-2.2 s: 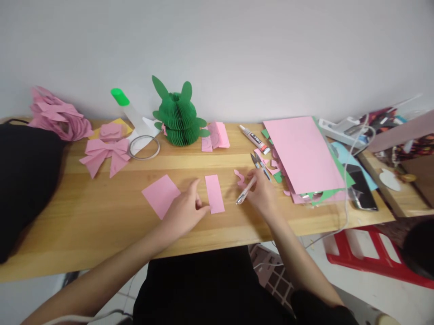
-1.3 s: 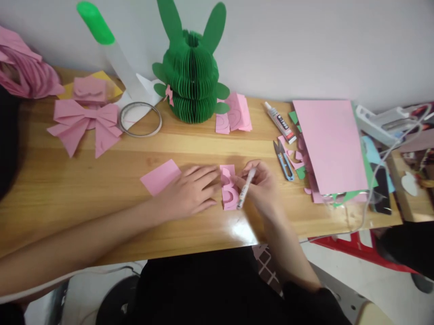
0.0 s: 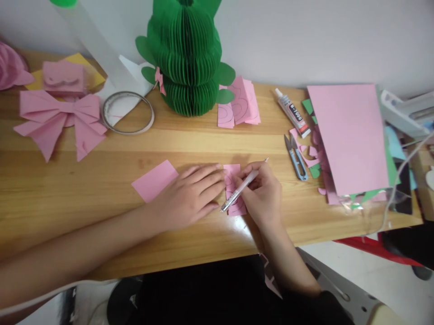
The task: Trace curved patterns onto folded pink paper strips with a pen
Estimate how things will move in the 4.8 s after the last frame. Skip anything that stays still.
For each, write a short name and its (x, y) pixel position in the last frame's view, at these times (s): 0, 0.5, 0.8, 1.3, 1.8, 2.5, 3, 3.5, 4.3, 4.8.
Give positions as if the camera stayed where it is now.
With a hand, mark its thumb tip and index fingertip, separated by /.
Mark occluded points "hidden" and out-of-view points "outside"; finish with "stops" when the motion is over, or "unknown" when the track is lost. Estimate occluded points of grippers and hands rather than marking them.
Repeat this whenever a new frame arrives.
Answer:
white and clear pen: (242, 187) (242, 187) (242, 187) (242, 187) (242, 187) (241, 187) (242, 187) (243, 187) (253, 207) (250, 215)
left hand: (219, 201)/(225, 188) (219, 202)/(221, 194) (219, 201)/(221, 194) (220, 202)/(223, 193) (220, 203)/(223, 192) (220, 203)/(224, 192) (219, 203)/(223, 194) (219, 202)/(223, 194) (219, 202)/(222, 194) (219, 201)/(218, 197)
right hand: (234, 177)/(242, 177) (234, 177)/(242, 177) (235, 177)/(242, 177) (234, 177)/(242, 177) (234, 177)/(241, 176) (234, 176)/(241, 176) (234, 176)/(243, 175) (236, 176)/(244, 174) (232, 197)/(242, 190) (236, 208)/(235, 202)

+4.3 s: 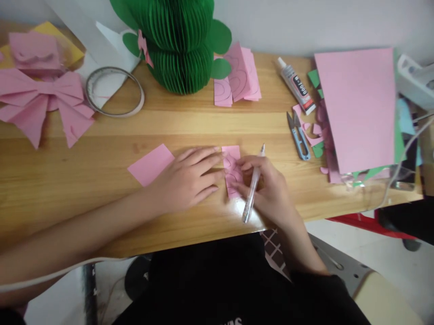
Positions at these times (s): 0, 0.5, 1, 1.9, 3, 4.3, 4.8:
white and clear pen: (253, 187) (251, 195) (246, 207) (245, 199) (245, 207) (278, 164) (280, 163)
left hand: (219, 184)/(222, 177) (219, 183)/(218, 179) (218, 183)/(223, 175) (218, 184)/(224, 174) (224, 175)/(229, 170) stops
right hand: (232, 179)/(242, 171) (236, 189)/(235, 183) (236, 195)/(232, 194) (233, 189)/(234, 187) (234, 187)/(231, 185) (237, 155)/(236, 156) (239, 155)/(237, 156)

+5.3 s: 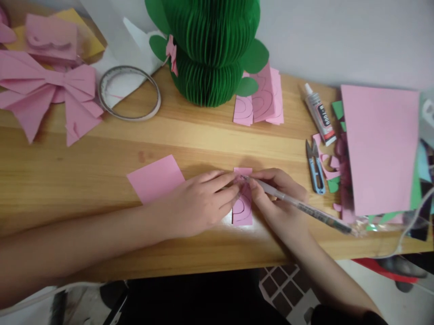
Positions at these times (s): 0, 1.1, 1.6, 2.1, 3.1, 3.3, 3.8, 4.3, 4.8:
white and clear pen: (297, 204) (291, 189) (291, 189) (294, 189) (301, 200) (301, 200) (303, 202) (305, 204) (299, 203)
right hand: (250, 181)/(249, 179) (243, 177)/(240, 172) (242, 177)/(239, 171) (244, 176)/(242, 172) (252, 183)/(250, 184) (253, 184)/(251, 183) stops

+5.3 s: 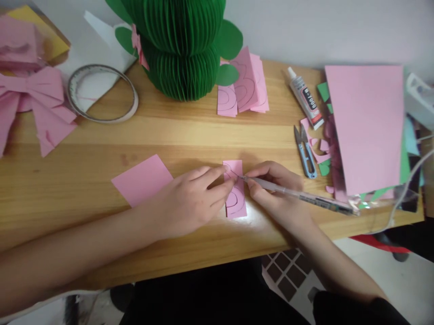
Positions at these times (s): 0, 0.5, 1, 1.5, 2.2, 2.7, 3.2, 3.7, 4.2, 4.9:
white and clear pen: (298, 195) (298, 195) (295, 194) (299, 198) (298, 201) (299, 196) (314, 218) (290, 223) (286, 224) (290, 208)
right hand: (249, 181)/(248, 182) (249, 183)/(250, 184) (248, 181)/(249, 181) (249, 185)/(249, 187) (244, 189)/(244, 192) (248, 184)/(249, 186) (265, 189)/(260, 178) (244, 195)/(247, 192) (243, 197)/(244, 192) (239, 191)/(237, 186)

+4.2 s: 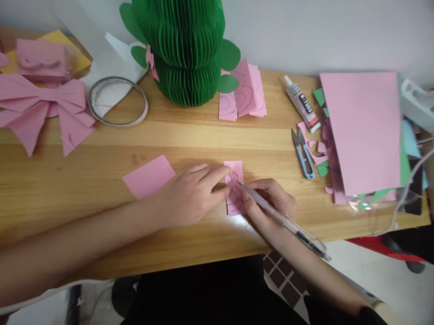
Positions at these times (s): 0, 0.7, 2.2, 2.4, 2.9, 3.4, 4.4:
white and clear pen: (283, 220) (287, 205) (289, 194) (289, 196) (278, 192) (277, 191) (260, 239)
right hand: (243, 195)/(244, 190) (239, 190)/(237, 185) (239, 186)/(238, 182) (239, 186)/(238, 180) (236, 183)/(231, 176) (233, 182)/(229, 174) (243, 213)/(234, 203)

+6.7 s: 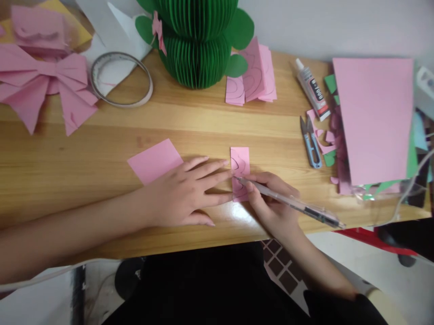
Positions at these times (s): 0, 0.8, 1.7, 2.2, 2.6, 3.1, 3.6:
white and clear pen: (288, 201) (303, 215) (293, 215) (292, 213) (291, 213) (303, 210) (291, 205)
right hand: (246, 185)/(243, 178) (253, 188)/(253, 193) (245, 198)/(242, 196) (245, 198)/(240, 195) (245, 197)/(240, 196) (254, 189)/(252, 190) (251, 188)/(244, 180)

